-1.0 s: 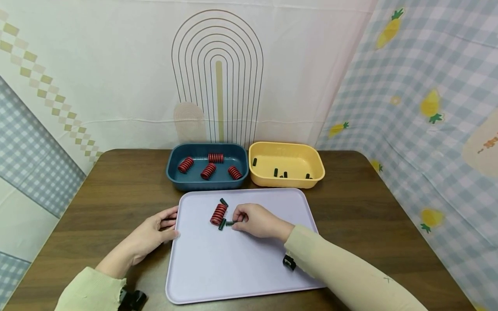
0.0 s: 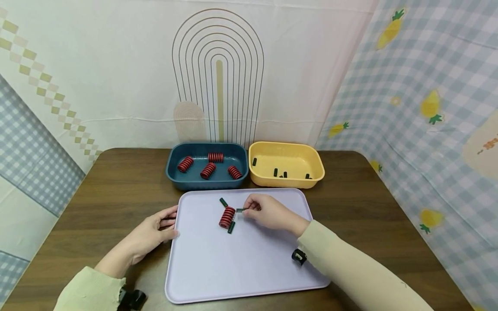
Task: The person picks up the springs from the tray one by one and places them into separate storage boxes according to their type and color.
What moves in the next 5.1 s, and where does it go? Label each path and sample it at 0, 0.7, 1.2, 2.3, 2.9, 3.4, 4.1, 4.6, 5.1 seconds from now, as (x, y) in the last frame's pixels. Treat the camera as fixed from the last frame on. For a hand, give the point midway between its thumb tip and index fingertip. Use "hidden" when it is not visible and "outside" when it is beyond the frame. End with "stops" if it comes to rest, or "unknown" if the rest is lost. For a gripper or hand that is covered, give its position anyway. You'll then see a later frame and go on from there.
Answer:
small dark green spring: (240, 210) (261, 191) (284, 172) (292, 170) hidden hidden hidden hidden hidden
large red spring: (227, 218) (227, 218) (227, 218) (227, 218) (227, 218) (227, 218) (227, 218) (247, 222) (247, 223)
right hand: (246, 212) (266, 193) (288, 174) (298, 171) (293, 168) (275, 178) (250, 219) (246, 224) (246, 225)

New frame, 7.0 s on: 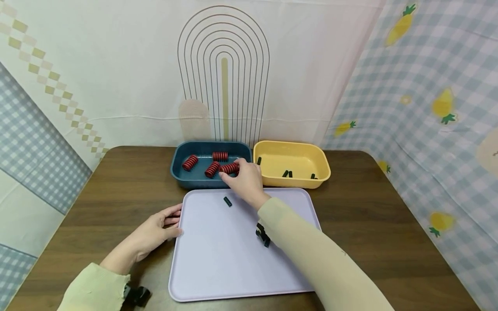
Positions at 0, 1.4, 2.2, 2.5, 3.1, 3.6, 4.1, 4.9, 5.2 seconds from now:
small dark green spring: (267, 242) (267, 242) (267, 242) (267, 242) (263, 239) (262, 235) (272, 207) (296, 169) (297, 170)
right hand: (230, 167) (250, 197) (264, 229) (268, 236) (267, 238) (266, 235) (277, 209) (299, 173) (301, 173)

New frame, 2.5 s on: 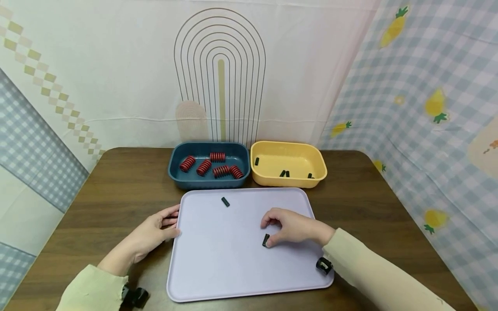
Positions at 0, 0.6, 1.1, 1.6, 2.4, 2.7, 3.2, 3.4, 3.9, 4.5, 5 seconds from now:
small dark green spring: (265, 240) (261, 238) (260, 234) (270, 207) (293, 168) (294, 170) (294, 173) hidden hidden hidden hidden
right hand: (266, 235) (264, 237) (264, 234) (275, 208) (296, 172) (298, 173) (298, 171) (298, 169) (281, 171) (240, 191) (229, 204)

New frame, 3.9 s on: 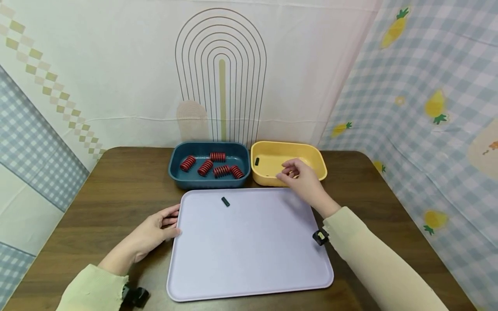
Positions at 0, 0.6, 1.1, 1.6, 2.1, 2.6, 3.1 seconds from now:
small dark green spring: (226, 202) (226, 202) (226, 202) (226, 202) (225, 201) (240, 193) (290, 167)
right hand: (281, 172) (240, 191) (229, 204) (228, 205) (228, 205) (246, 196) (295, 172)

